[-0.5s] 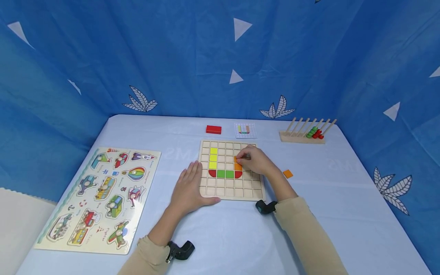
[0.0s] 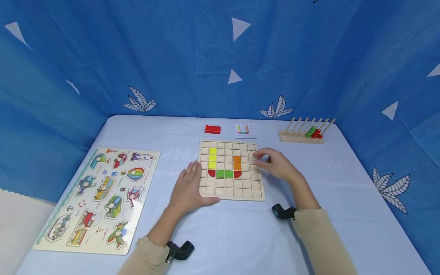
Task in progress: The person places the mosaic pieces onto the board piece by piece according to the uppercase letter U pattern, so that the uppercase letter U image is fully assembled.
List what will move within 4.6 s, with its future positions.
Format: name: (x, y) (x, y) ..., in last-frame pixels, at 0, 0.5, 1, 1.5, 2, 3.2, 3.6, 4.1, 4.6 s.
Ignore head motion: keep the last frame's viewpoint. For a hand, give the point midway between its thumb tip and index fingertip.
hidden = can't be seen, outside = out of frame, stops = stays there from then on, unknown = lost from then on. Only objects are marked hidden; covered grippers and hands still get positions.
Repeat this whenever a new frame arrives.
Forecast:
orange square mosaic tile: (287, 174) (286, 174) (286, 173) (289, 173) (276, 163) (237, 149) stops
right hand: (254, 160) (280, 167) (285, 173) (287, 176) (274, 165) (235, 151) stops

